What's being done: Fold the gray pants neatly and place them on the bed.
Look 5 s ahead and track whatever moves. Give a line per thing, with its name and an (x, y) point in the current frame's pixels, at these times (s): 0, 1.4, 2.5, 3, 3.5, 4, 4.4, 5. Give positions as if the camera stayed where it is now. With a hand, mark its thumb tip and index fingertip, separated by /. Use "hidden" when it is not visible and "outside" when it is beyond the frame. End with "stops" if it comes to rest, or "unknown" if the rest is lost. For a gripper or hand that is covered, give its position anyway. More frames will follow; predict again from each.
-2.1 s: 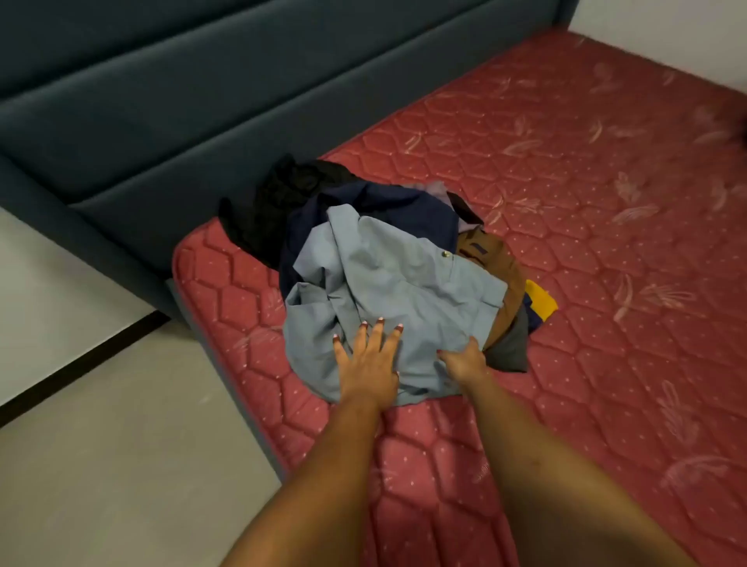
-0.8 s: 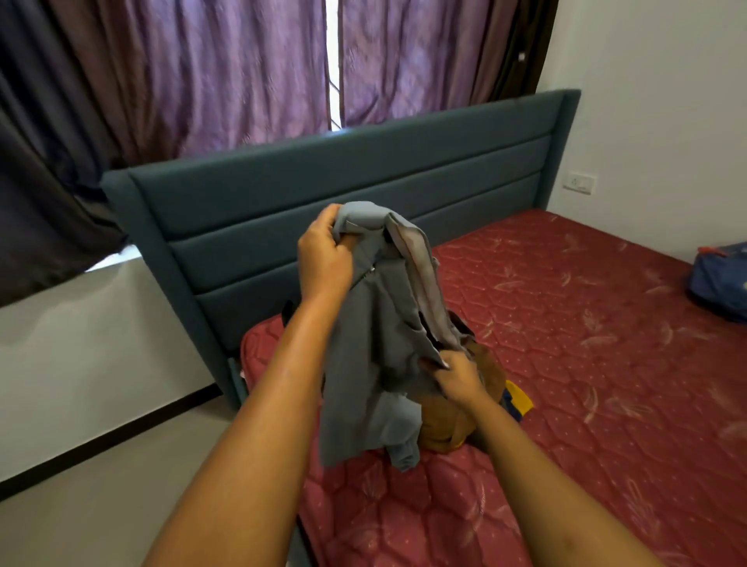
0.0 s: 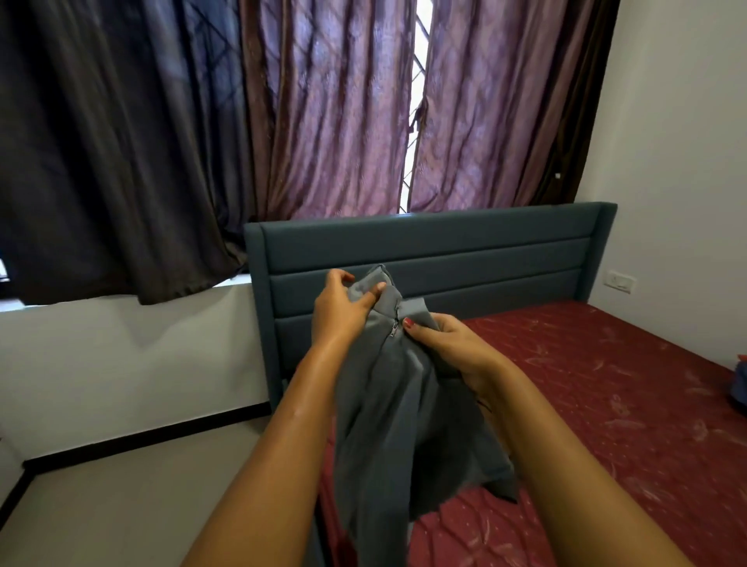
gray pants: (403, 415) (346, 436) (367, 409) (342, 411) (342, 423) (344, 442) (354, 469) (376, 506)
left hand: (375, 286)/(352, 287) (359, 322)/(361, 334) (337, 347)/(340, 360) (359, 306)/(367, 313) (342, 322)/(342, 336) (353, 365)/(360, 361) (363, 366)/(369, 380) (397, 332)/(402, 358)
right hand: (402, 324)/(391, 327) (375, 334)/(357, 329) (398, 305)/(391, 300) (369, 323)/(360, 323) (370, 328)/(360, 335) (369, 343)/(356, 338) (384, 356)/(371, 354) (388, 378)/(389, 366)

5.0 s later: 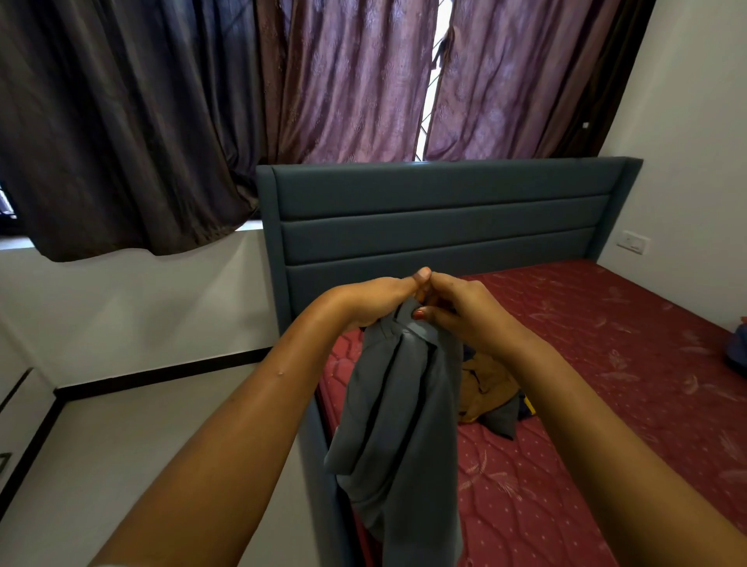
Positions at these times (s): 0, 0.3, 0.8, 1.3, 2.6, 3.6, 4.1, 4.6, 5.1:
gray pants: (403, 427) (404, 434) (389, 424) (397, 427) (395, 449) (392, 445) (474, 469) (506, 418) (430, 402)
left hand: (429, 271)/(429, 298) (444, 307)/(429, 329) (426, 326)/(402, 326) (400, 347)/(405, 340) (396, 358)/(409, 356) (398, 356)/(390, 344) (275, 440)/(265, 433) (491, 388)/(476, 359) (411, 248)/(433, 241)
right hand: (417, 315)/(419, 303) (425, 321)/(425, 314) (423, 356)/(410, 326) (428, 347)/(418, 345) (426, 355)/(427, 338) (449, 437)/(454, 440) (535, 351)/(527, 350) (512, 282)/(516, 274) (522, 447)/(528, 425)

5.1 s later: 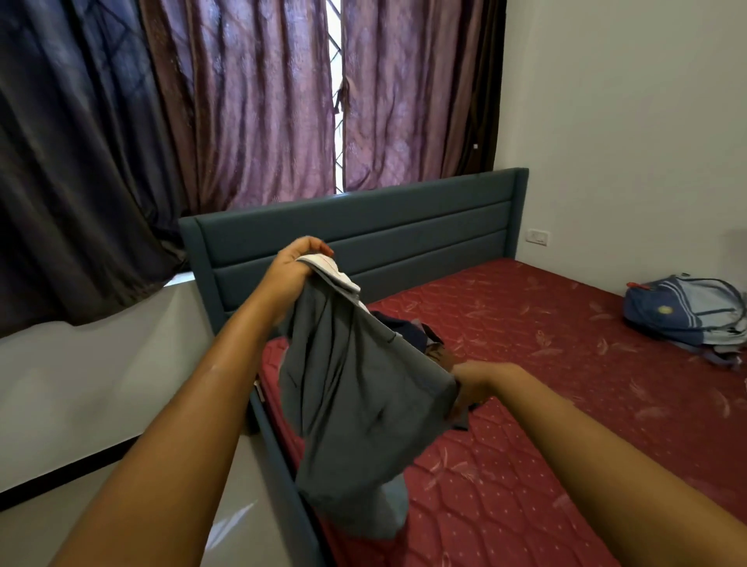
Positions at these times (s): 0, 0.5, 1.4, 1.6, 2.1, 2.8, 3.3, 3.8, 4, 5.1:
gray pants: (362, 397) (412, 426) (379, 389) (378, 374) (355, 335) (337, 228) (365, 209) (376, 234) (365, 234) (347, 232)
left hand: (319, 267)/(334, 258) (363, 442)/(343, 432) (264, 322)/(257, 320) (262, 297)/(263, 297) (268, 208)/(264, 197) (240, 87)/(235, 78) (362, 68)/(350, 34) (385, 56)/(363, 59) (384, 54)/(359, 49) (361, 4)/outside
right hand: (449, 420)/(453, 401) (475, 309)/(466, 279) (458, 296)/(477, 293) (461, 275)/(478, 275) (433, 222)/(447, 206) (423, 124)/(430, 123) (360, 70)/(357, 55) (383, 92)/(381, 58) (391, 156)/(400, 118) (402, 263)/(398, 259)

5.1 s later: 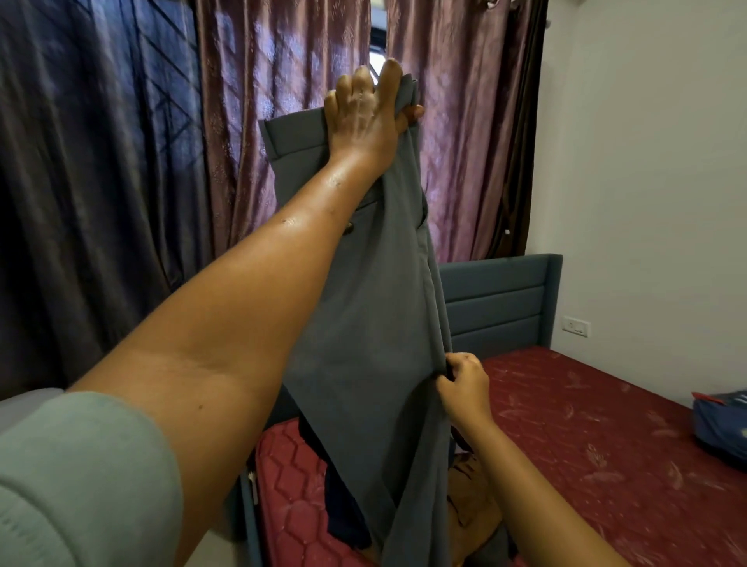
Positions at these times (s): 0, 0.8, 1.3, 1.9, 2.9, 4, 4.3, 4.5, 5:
gray pants: (373, 339) (354, 377) (381, 433) (419, 488) outside (381, 492) (393, 472) (414, 451) (430, 432)
left hand: (410, 103)/(385, 71) (354, 164)/(329, 137) (378, 294)/(345, 275) (348, 415)/(379, 452) (372, 404)/(388, 414) (369, 378)/(383, 380) (373, 363)/(371, 350) (359, 360)/(365, 357) (392, 348)/(395, 335)
right hand: (438, 376)/(432, 370) (398, 410)/(401, 402) (392, 343)/(383, 354) (400, 371)/(409, 368) (492, 439)/(493, 426) (445, 425)/(443, 436) (448, 383)/(451, 388) (450, 365)/(465, 356) (475, 369)/(462, 350)

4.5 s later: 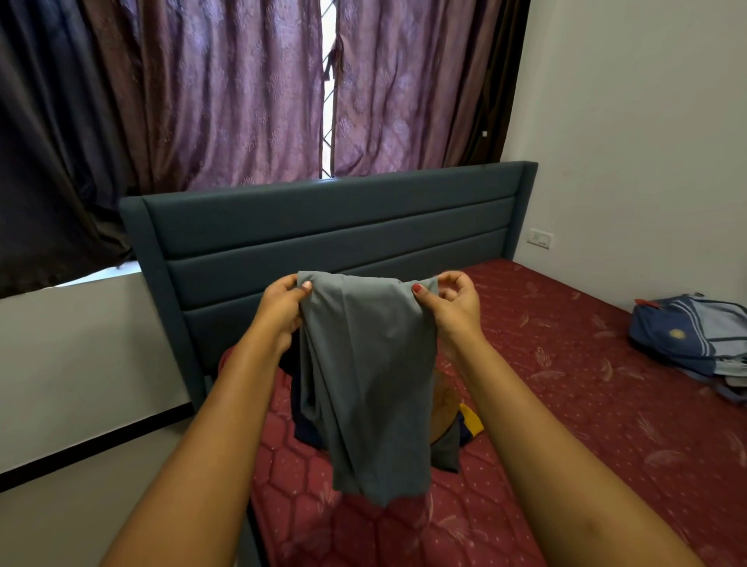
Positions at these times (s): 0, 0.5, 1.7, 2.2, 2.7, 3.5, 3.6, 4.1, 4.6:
gray pants: (371, 380) (390, 358) (412, 356) (430, 399) (506, 406) outside outside outside outside
left hand: (308, 284)/(316, 280) (349, 269)/(351, 254) (381, 294)/(402, 278) (440, 342)/(451, 310) (513, 355)/(509, 306) outside outside (434, 559)/(413, 523) (432, 532)/(415, 511)
right hand: (414, 288)/(431, 278) (441, 290)/(428, 270) (430, 263)/(422, 254) (439, 371)/(452, 345) (510, 364)/(509, 339) (462, 548)/(465, 516) (462, 552)/(471, 528) (452, 542)/(450, 527) (477, 496)/(478, 474)

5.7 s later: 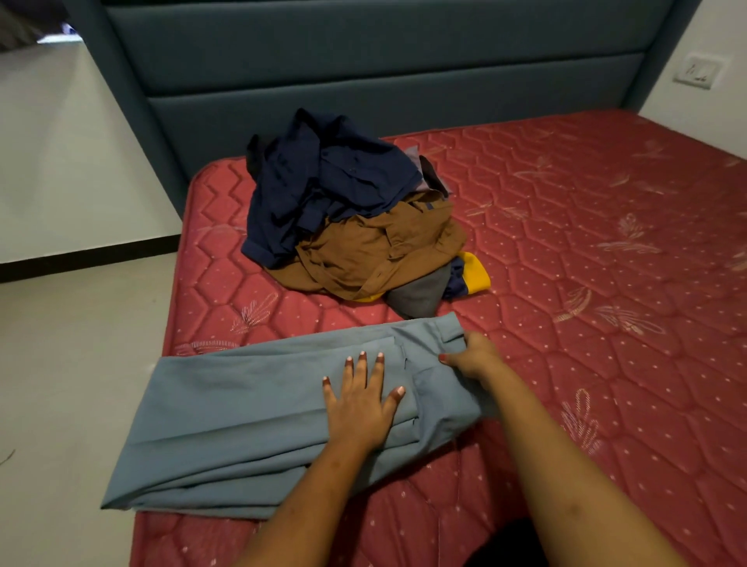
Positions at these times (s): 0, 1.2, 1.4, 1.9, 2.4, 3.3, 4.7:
gray pants: (303, 421) (362, 410) (384, 417) (424, 391) (437, 383) (439, 349) (456, 349)
left hand: (400, 387)/(378, 353) (232, 399)/(235, 373) (328, 359)/(329, 322) (394, 381)/(409, 359) (443, 416)/(413, 376) (343, 277)/(397, 279) (398, 299)/(408, 287)
right hand: (442, 353)/(463, 339) (312, 400)/(335, 374) (344, 333)/(333, 341) (468, 387)/(463, 356) (494, 378)/(502, 366) (404, 280)/(424, 264) (497, 337)/(519, 304)

